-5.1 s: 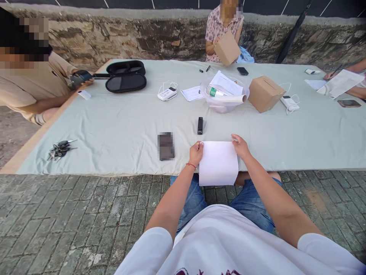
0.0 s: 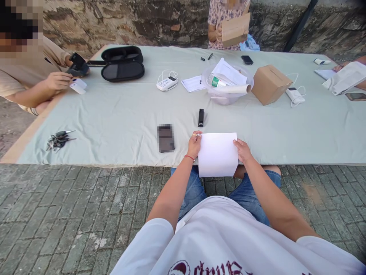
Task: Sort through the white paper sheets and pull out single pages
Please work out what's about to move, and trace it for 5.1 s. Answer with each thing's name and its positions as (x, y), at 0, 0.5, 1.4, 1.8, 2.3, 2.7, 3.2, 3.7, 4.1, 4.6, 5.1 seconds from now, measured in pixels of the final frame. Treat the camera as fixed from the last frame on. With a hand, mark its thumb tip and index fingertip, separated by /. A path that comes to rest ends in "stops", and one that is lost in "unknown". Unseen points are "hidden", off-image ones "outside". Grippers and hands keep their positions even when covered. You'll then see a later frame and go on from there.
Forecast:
left hand: (202, 134)/(202, 134) (202, 135)/(200, 135) (202, 136)/(202, 138) (204, 138)/(201, 138) (203, 136)/(202, 140) (203, 136)/(201, 138) (204, 136)/(202, 139) stops
right hand: (233, 140)/(230, 141) (234, 140)/(232, 142) (235, 134)/(234, 136) (235, 132)/(233, 135) (234, 132)/(232, 135) (234, 133)/(233, 135) (235, 134)/(233, 135) (237, 133)/(234, 135) (236, 133)/(233, 135) (235, 133)/(232, 136) (234, 136)/(232, 137)

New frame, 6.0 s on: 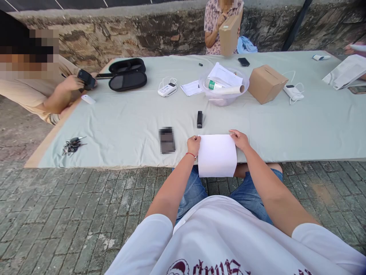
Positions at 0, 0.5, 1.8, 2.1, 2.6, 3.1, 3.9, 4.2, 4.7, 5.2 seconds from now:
right hand: (232, 135)/(229, 133) (231, 136)/(229, 136) (231, 136)/(229, 137) (232, 135)/(230, 137) (231, 135)/(229, 137) (231, 135)/(228, 134) (230, 136)/(229, 136) (230, 134)/(231, 137) (231, 135)/(233, 137) (232, 135)/(235, 138)

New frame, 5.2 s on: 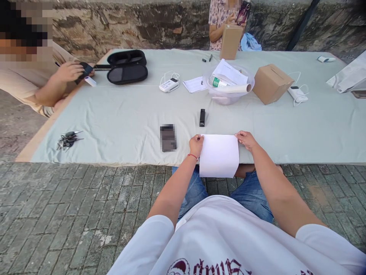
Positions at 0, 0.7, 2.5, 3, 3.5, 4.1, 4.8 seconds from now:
stack of white paper sheets: (219, 156) (219, 155) (215, 148) (214, 148) (214, 152) (213, 151) (211, 150)
right hand: (235, 135)/(238, 138) (235, 134)/(237, 136) (224, 123)/(229, 124) (220, 111)/(222, 110) (193, 107)/(191, 103) (194, 108)/(193, 108) (194, 108)/(194, 110)

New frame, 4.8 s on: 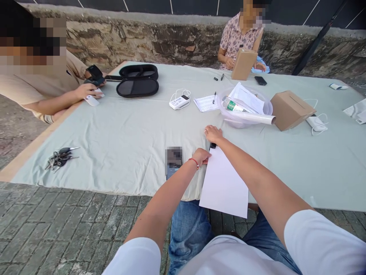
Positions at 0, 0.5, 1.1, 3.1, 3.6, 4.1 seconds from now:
stack of white paper sheets: (224, 183) (224, 184) (226, 182) (243, 194) (233, 194) (231, 191)
left hand: (211, 156)/(211, 155) (213, 155)/(211, 155) (215, 155)/(211, 156) (213, 176)/(206, 183) stops
right hand: (206, 130)/(204, 131) (206, 130)/(205, 128) (244, 161)/(242, 155) (271, 211)/(267, 211) (254, 203)/(250, 203) unknown

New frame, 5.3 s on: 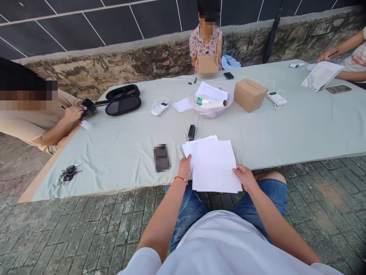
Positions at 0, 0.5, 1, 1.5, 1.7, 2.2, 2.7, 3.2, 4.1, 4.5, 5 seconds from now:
right hand: (233, 169)/(233, 171) (231, 166)/(233, 168) (239, 165)/(240, 168) (235, 165)/(236, 166) (233, 164)/(233, 166) (231, 164)/(231, 165) (232, 163)/(233, 168) (236, 161)/(233, 162) (233, 170)/(236, 175) (230, 174)/(233, 174) (232, 176)/(233, 178)

